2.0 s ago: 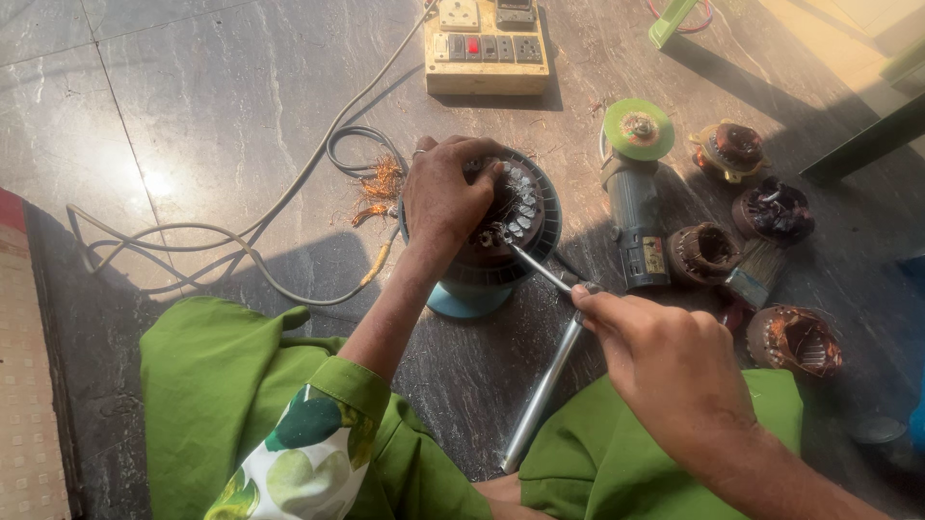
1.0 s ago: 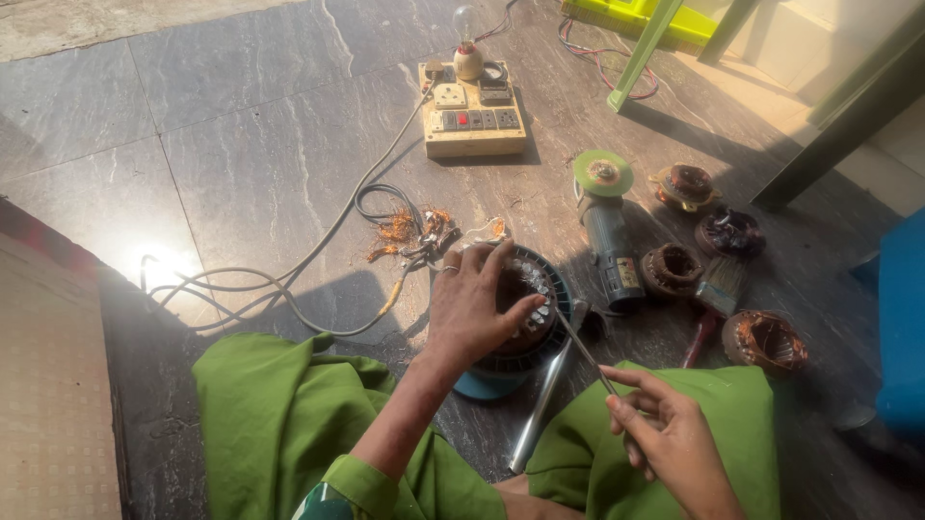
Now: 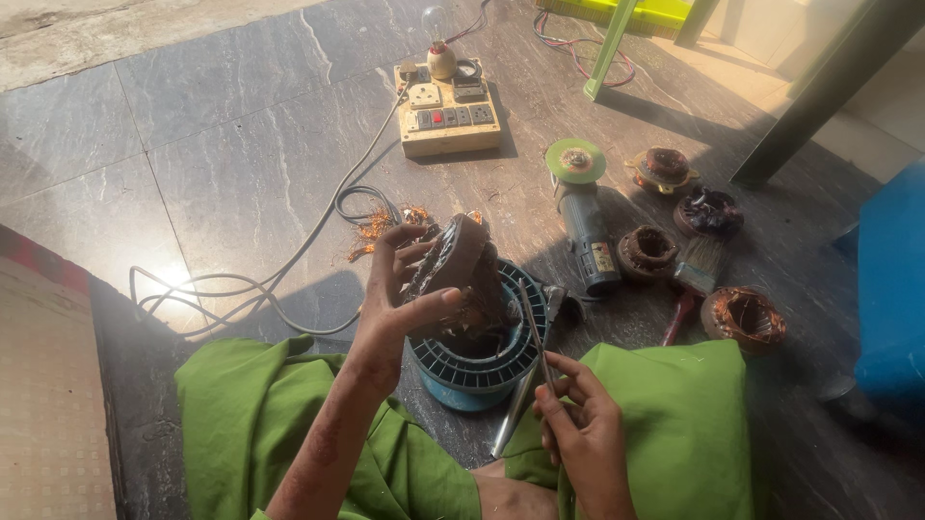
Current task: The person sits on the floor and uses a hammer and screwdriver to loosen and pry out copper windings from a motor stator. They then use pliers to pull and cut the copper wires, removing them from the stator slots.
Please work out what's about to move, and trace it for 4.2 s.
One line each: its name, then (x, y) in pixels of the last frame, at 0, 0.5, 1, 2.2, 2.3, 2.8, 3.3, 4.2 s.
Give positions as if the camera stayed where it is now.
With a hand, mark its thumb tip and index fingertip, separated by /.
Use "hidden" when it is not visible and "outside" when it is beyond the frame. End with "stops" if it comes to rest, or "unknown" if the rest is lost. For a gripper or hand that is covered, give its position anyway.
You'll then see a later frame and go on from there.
motor stator with copper windings: (460, 274) (491, 333) (492, 329) (497, 356) (506, 366) (519, 353) (514, 362) (512, 329)
green-handled screwdriver: (548, 376) (599, 413) (609, 376) (618, 398) (629, 400) (631, 365) (629, 375) (568, 336)
left hand: (448, 301)/(413, 231) (488, 352)/(475, 291) (504, 315)/(509, 283) (508, 360)/(508, 327) (520, 368)/(520, 331) (550, 365)/(530, 332) (546, 365)/(534, 335) (536, 327)/(520, 302)
right hand: (538, 388)/(545, 356) (614, 444)/(602, 399) (640, 413)/(621, 366) (672, 439)/(656, 415) (686, 436)/(661, 404) (723, 401)/(679, 357) (636, 389)/(624, 377) (584, 334)/(618, 336)

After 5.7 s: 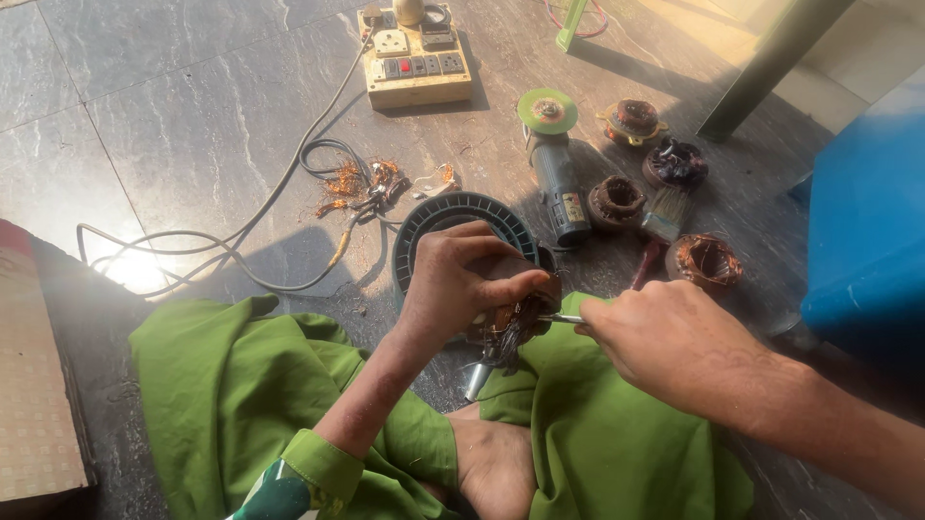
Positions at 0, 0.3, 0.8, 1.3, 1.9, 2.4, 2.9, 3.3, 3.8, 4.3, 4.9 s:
motor stator with copper windings: (509, 289) (468, 259) (456, 239) (477, 247) (480, 235) (468, 215) (475, 226) (464, 234) (458, 233) (469, 227) (470, 229)
green-handled screwdriver: (572, 319) (563, 322) (547, 282) (540, 256) (558, 247) (527, 222) (512, 245) (555, 317) (538, 309) (506, 291) (538, 258)
left hand: (541, 282)/(516, 255) (494, 245)/(476, 227) (452, 246)/(441, 219) (454, 264)/(407, 214) (526, 240)/(451, 179) (492, 208)/(467, 159) (517, 269)/(456, 166) (490, 277)/(451, 187) (484, 278)/(448, 181) (517, 256)/(455, 174) (508, 258)/(458, 182)
right hand: (593, 335)/(602, 323) (577, 356)/(598, 346) (518, 307)/(532, 274) (498, 264)/(518, 238) (493, 273)/(518, 251) (466, 252)/(491, 236) (506, 294)/(513, 241) (561, 355)/(556, 299) (544, 331)/(542, 296) (497, 303)/(500, 279) (548, 274)/(548, 253)

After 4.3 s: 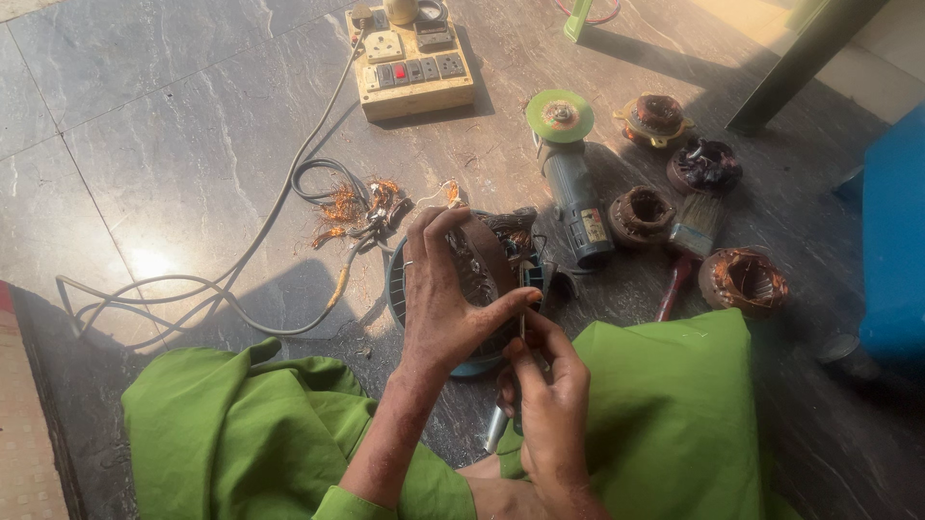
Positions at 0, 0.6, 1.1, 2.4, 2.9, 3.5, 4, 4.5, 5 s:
motor stator with copper windings: (480, 267) (481, 269) (482, 269) (491, 279) (489, 291) (492, 294) (470, 284) (475, 293) (462, 296)
green-handled screwdriver: (523, 329) (557, 290) (594, 332) (567, 353) (577, 303) (574, 282) (619, 360) (517, 291) (514, 306)
left hand: (535, 297)/(461, 208) (525, 299)/(464, 217) (526, 314)/(465, 222) (522, 322)/(485, 227) (522, 338)/(495, 239) (520, 343)/(496, 242) (488, 336)/(480, 233) (503, 322)/(455, 245) (464, 299)/(456, 261)
right hand: (514, 346)/(515, 315) (569, 308)/(569, 285) (609, 360)/(604, 334) (551, 356)/(556, 320) (573, 305)/(586, 300) (557, 265)/(584, 267) (611, 383)/(620, 356) (500, 320)/(520, 281) (505, 346)/(514, 337)

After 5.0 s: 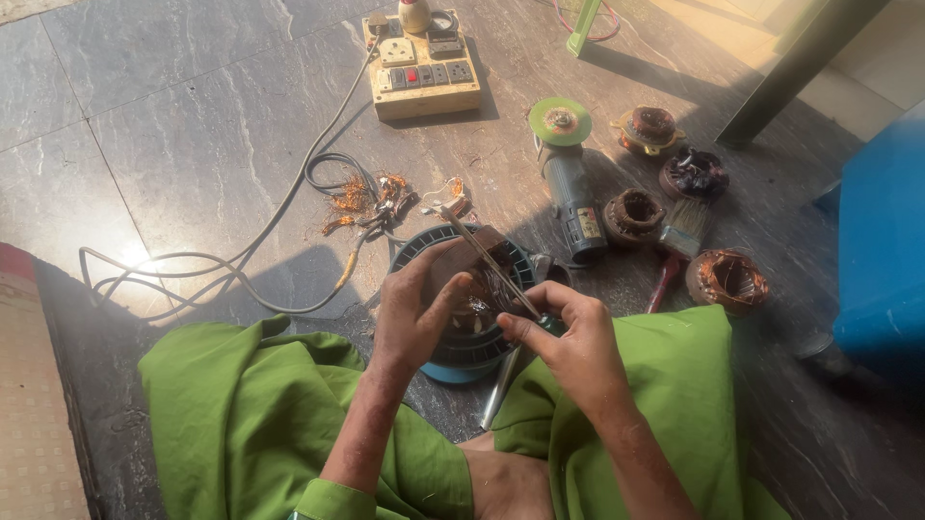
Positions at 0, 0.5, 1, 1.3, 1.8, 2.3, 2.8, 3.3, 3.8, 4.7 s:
motor stator with copper windings: (465, 274) (479, 285) (493, 322) (494, 327) (494, 335) (464, 292) (461, 279) (459, 303) (466, 307) (466, 320)
green-handled screwdriver: (513, 286) (541, 288) (562, 365) (617, 364) (643, 357) (594, 301) (612, 265) (589, 282) (558, 308) hidden
left hand: (467, 276)/(460, 243) (477, 281)/(472, 251) (502, 347)/(497, 283) (520, 382)/(501, 323) (524, 404)/(502, 346) (442, 269)/(432, 263) (425, 251)/(423, 254) (459, 247)/(437, 250) (455, 269)/(445, 268) (475, 320)/(459, 304)
right hand: (504, 322)/(512, 316) (519, 323)/(519, 341) (559, 393)/(562, 359) (616, 386)/(618, 353) (647, 384)/(657, 343) (596, 316)/(623, 276) (647, 228)/(651, 218) (566, 272)/(568, 264) (541, 313)/(550, 295) (542, 266)/(526, 255)

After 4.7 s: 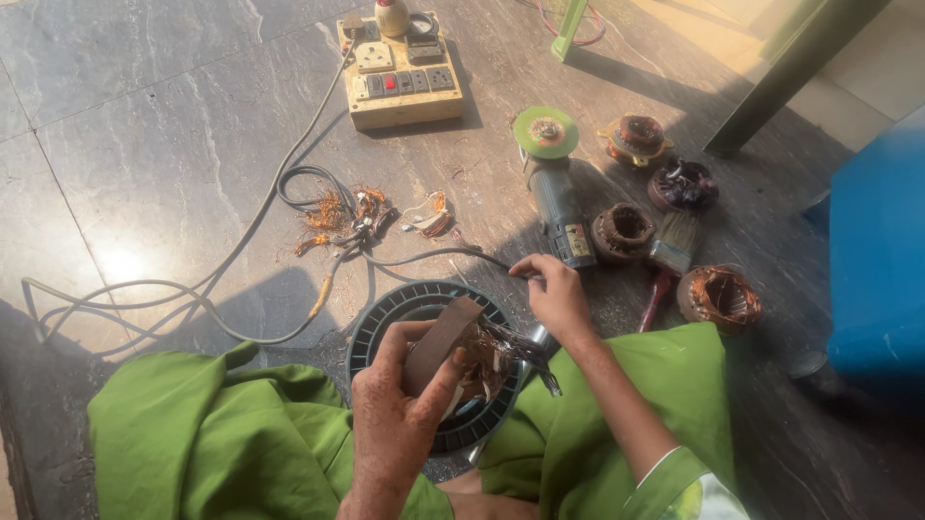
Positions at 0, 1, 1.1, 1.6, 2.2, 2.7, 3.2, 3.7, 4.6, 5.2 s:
motor stator with copper windings: (451, 354) (479, 377) (485, 382) (497, 385) (514, 383) (512, 385) (509, 367) (495, 356) (436, 334) (451, 321)
metal cutting pliers: hidden hidden hidden (530, 137) (530, 137) (522, 174) (512, 185) (534, 149) (617, 252) (600, 416)
angle grinder with green disc: (555, 188) (555, 188) (555, 188) (571, 191) (580, 183) stops
left hand: (460, 355)/(443, 335) (494, 385)/(465, 348) (498, 399)/(469, 362) (510, 400)/(478, 365) (519, 405)/(499, 378) (512, 399)/(491, 375) (504, 382)/(482, 362) (500, 363)/(475, 337) (544, 336)/(540, 323) (467, 304)/(430, 277)
right hand: (530, 281)/(514, 270) (526, 274)/(520, 247) (540, 253)/(551, 210) (553, 240)/(568, 200) (506, 203)/(509, 152) (499, 213)/(508, 197) (501, 222)/(514, 207) (575, 190)/(564, 175) (649, 420)/(636, 390) (589, 474)/(580, 449)

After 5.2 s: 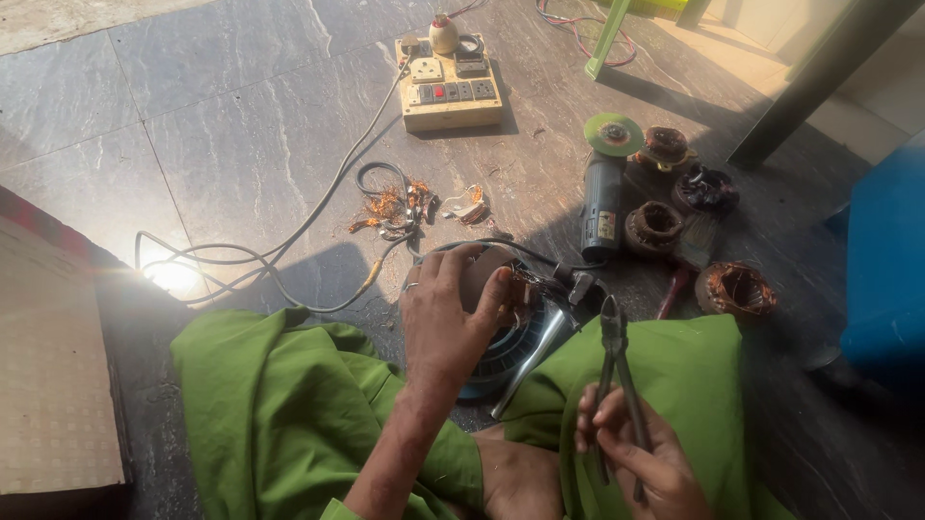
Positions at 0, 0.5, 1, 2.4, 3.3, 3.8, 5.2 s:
motor stator with copper windings: (488, 286) (494, 256) (496, 249) (511, 261) (464, 245) (466, 245) (466, 253)
metal cutting pliers: (617, 383) (529, 354) (520, 328) (512, 358) (612, 318) (674, 272) (568, 275)
bundle of copper wire: hidden hidden hidden hidden (595, 246) (668, 180) (548, 247)
left hand: (503, 271)/(472, 248) (514, 223)/(500, 213) (515, 212)/(510, 209) (550, 218)/(527, 228) (488, 193)/(480, 205) (490, 199)/(482, 207) (485, 206)/(476, 216)
right hand: (605, 434)/(597, 412) (540, 394)/(522, 388) (525, 338)/(499, 343) (530, 341)/(502, 368) (618, 344)/(608, 342) (681, 279)/(667, 282) (578, 261)/(569, 272)

